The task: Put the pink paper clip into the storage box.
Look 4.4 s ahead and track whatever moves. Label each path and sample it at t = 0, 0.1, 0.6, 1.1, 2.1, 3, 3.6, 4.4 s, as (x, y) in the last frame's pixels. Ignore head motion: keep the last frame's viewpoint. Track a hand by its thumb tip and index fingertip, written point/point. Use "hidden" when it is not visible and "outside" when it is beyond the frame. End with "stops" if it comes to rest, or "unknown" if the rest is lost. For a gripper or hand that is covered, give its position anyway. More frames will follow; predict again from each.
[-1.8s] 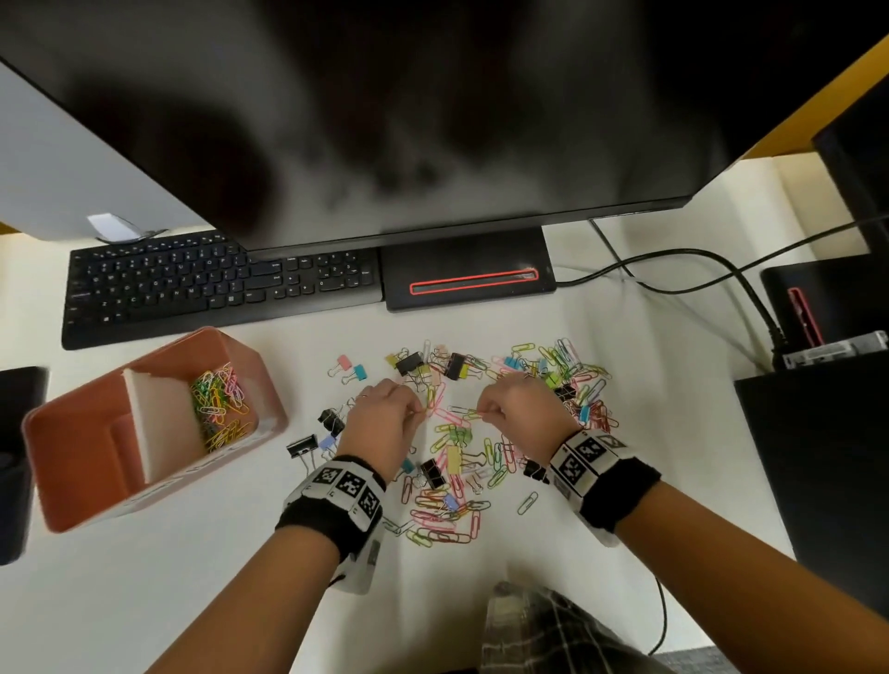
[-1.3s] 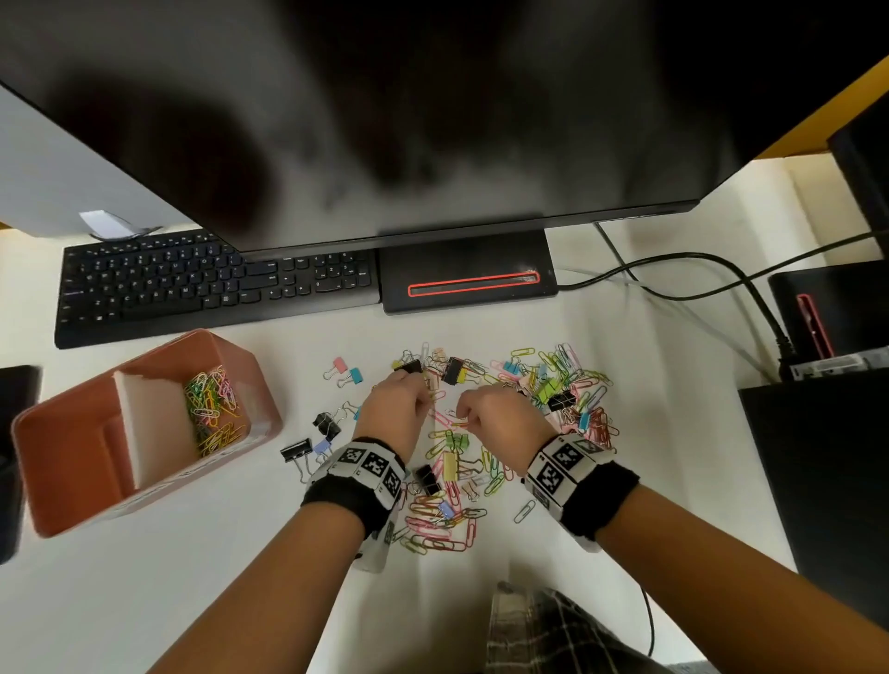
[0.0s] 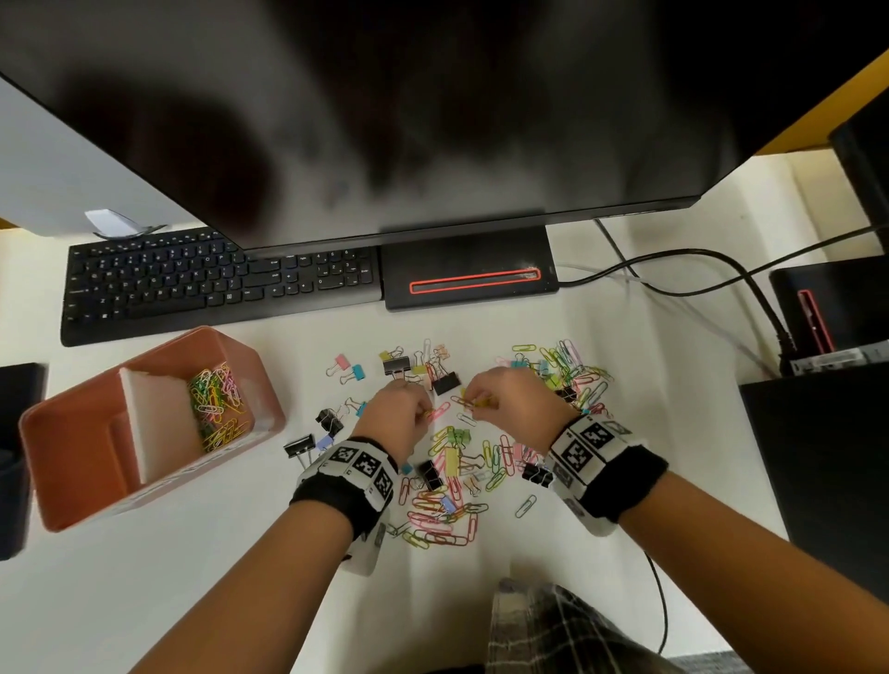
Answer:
left hand: (425, 409)/(429, 405) (423, 413)/(428, 405) (419, 404)/(426, 391) (416, 404)/(422, 405) (270, 373)/(280, 343) (359, 377)/(374, 359) (431, 339)/(414, 335) (465, 368)/(466, 366)
right hand: (471, 410)/(464, 400) (469, 417)/(461, 409) (479, 410)/(468, 406) (487, 412)/(475, 408) (381, 378)/(379, 343) (425, 375)/(417, 363) (457, 354)/(445, 357) (550, 331)/(536, 321)

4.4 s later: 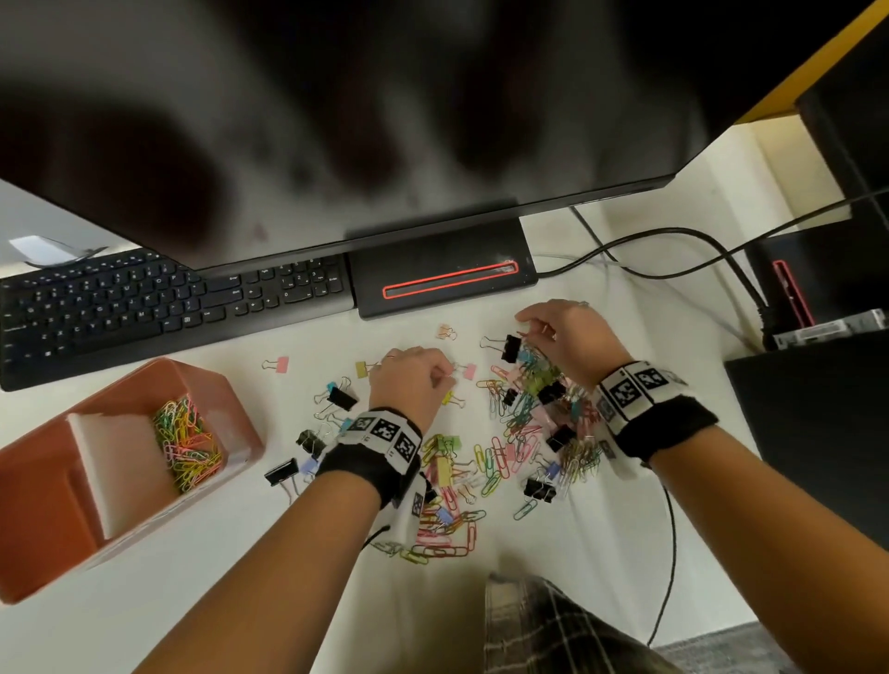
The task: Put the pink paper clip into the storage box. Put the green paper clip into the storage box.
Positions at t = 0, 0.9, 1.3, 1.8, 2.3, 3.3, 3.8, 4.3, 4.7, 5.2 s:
left hand: (450, 373)/(450, 370) (467, 344)/(468, 346) (461, 347)/(459, 351) (488, 381)/(498, 371) (494, 377)/(491, 372) (123, 429)/(134, 397) (458, 413)/(453, 374) (503, 379)/(515, 362) (484, 375)/(492, 370) (517, 418)/(493, 379)
right hand: (534, 326)/(518, 316) (565, 334)/(559, 316) (543, 359)/(539, 340) (544, 363)/(537, 354) (547, 360)/(540, 353) (137, 426)/(134, 396) (517, 368)/(524, 344) (533, 365)/(524, 351) (543, 384)/(535, 377) (588, 324)/(577, 304)

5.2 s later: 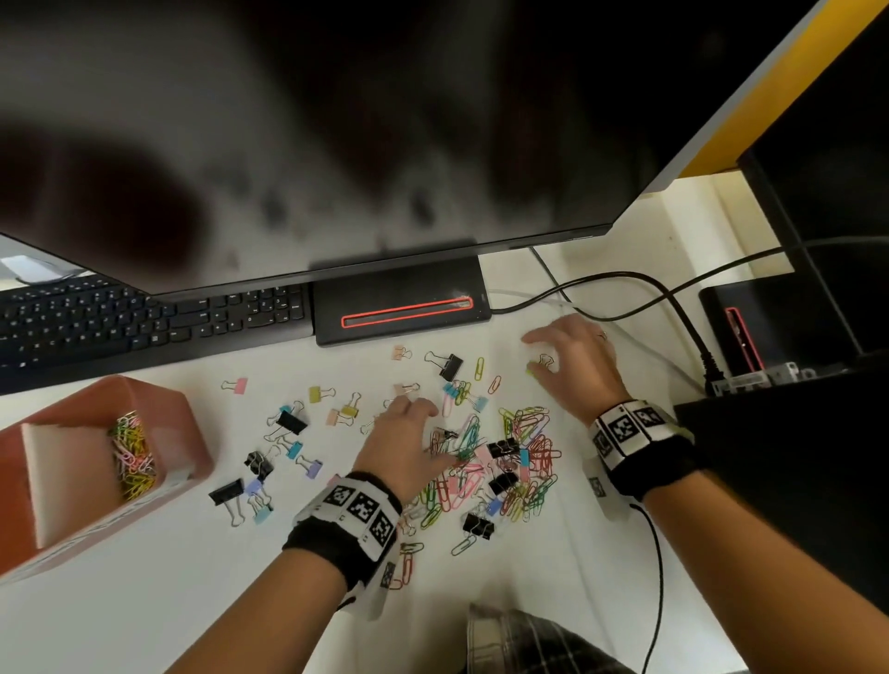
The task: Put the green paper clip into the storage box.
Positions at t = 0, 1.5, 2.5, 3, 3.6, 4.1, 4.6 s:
green paper clip: hidden hidden hidden hidden (413, 415) (420, 402) (430, 392)
small black binder clip: hidden (397, 408) (383, 425) (386, 417) (405, 420) (408, 408) (419, 398)
left hand: (457, 450)/(439, 411) (401, 424)/(401, 406) (373, 440)/(376, 427) (376, 427)/(379, 416) (376, 425)/(383, 416) (381, 416)/(385, 410) (378, 426)/(385, 416)
right hand: (535, 361)/(525, 341) (470, 426)/(458, 429) (440, 441)/(423, 437) (431, 409)/(426, 403) (410, 430)/(399, 417) (414, 410)/(398, 396) (426, 397)/(410, 391)

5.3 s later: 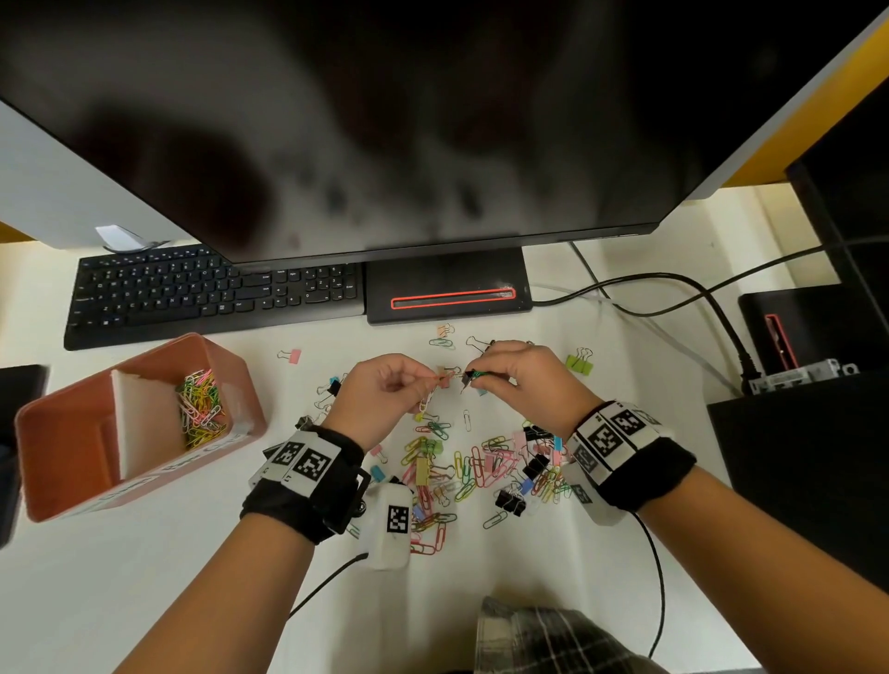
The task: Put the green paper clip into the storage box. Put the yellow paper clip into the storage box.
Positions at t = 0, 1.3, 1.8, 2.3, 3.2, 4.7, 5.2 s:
pink paper clip: (443, 377) (292, 380) hidden hidden hidden hidden hidden
green paper clip: (479, 372) (396, 368) hidden hidden hidden hidden hidden
left hand: (433, 381)/(437, 380) (284, 391)/(291, 382) (141, 389)/(153, 367) (429, 355)/(447, 341) (419, 354)/(424, 356) (412, 400)/(410, 396) (417, 455)/(410, 442)
right hand: (474, 378)/(461, 373) (393, 375)/(384, 359) (153, 385)/(157, 361) (496, 375)/(475, 368) (510, 367)/(509, 368) (482, 426)/(475, 422) (461, 474)/(450, 457)

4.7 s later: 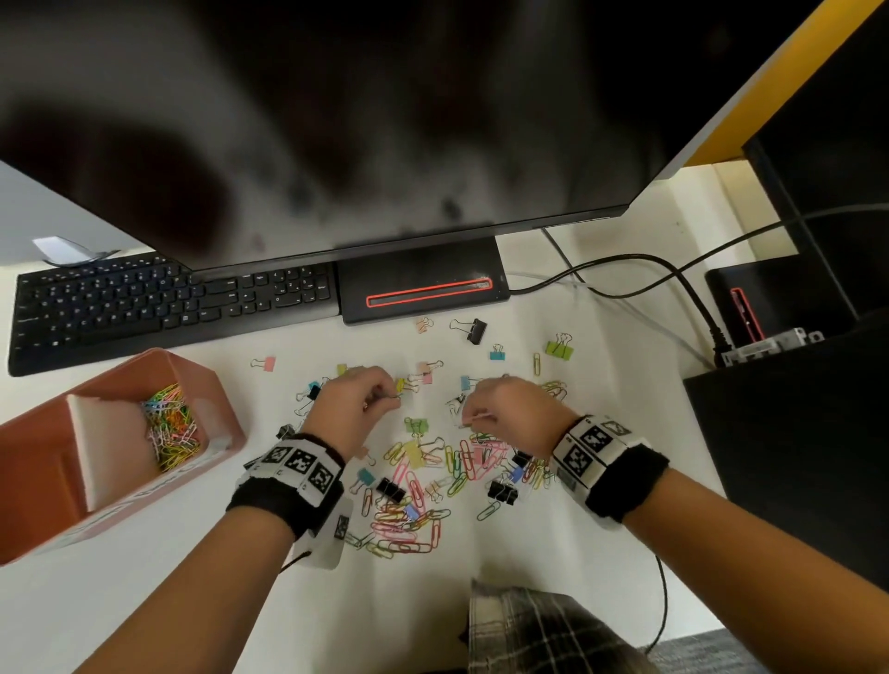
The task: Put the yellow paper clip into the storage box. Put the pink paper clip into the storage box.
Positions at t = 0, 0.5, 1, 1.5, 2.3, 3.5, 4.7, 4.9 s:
yellow paper clip: hidden hidden hidden hidden hidden (412, 434) (437, 442) (437, 446)
left hand: (397, 399)/(395, 396) (406, 454)/(398, 441) (395, 440)/(395, 444) (360, 430)/(362, 430) (238, 446)/(249, 427) (357, 474)/(343, 467) (383, 458)/(386, 461) (375, 464)/(381, 462)
right hand: (470, 419)/(462, 416) (451, 469)/(439, 452) (457, 457)/(454, 460) (430, 434)/(426, 433) (366, 437)/(360, 415) (408, 446)/(408, 421) (448, 438)/(438, 435) (449, 437)/(438, 436)

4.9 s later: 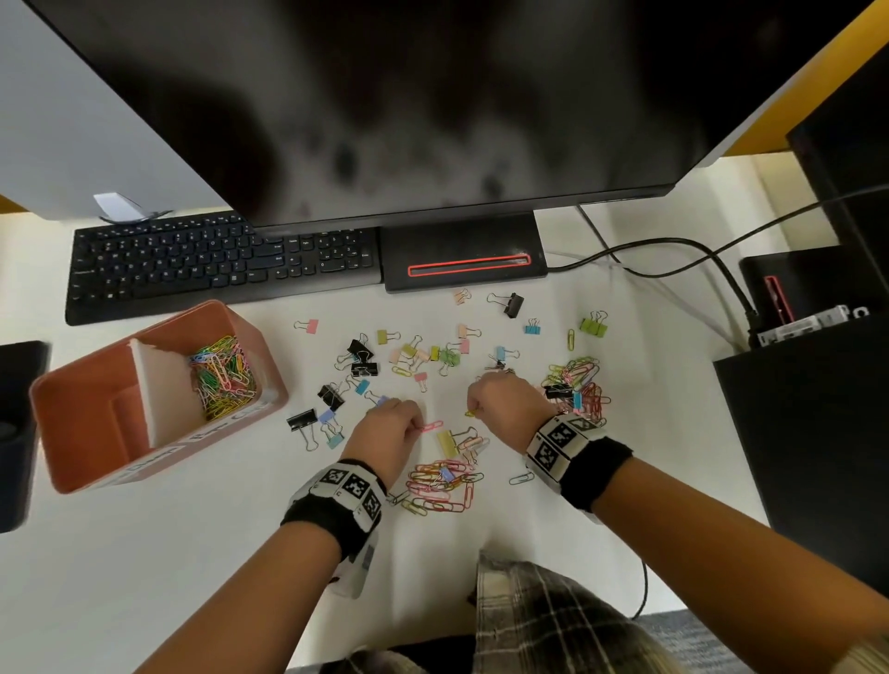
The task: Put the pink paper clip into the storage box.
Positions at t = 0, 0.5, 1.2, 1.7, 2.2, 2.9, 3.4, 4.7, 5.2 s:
yellow paper clip: (471, 413) (477, 422) (478, 438) (482, 434) (483, 428) (482, 439) (450, 402) hidden hidden
pink paper clip: (431, 427) (405, 373) (407, 372) (403, 383) (403, 385) (428, 463) (392, 428) hidden hidden
yellow binder clip: (446, 442) (446, 442) (455, 422) (470, 412) stops
left hand: (413, 425)/(418, 425) (405, 373)/(406, 363) (398, 368)/(398, 377) (393, 374)/(396, 377) (385, 386)/(397, 384) (423, 460)/(430, 447) (393, 431)/(385, 436) (417, 524)/(424, 474) (417, 484)/(415, 482)
right hand: (484, 405)/(472, 404) (485, 409)/(477, 412) (478, 438)/(478, 438) (491, 432)/(492, 436) (499, 427)/(499, 435) (492, 438)/(493, 445) (462, 402)/(460, 403) (538, 506)/(517, 481) (499, 490)/(488, 482)

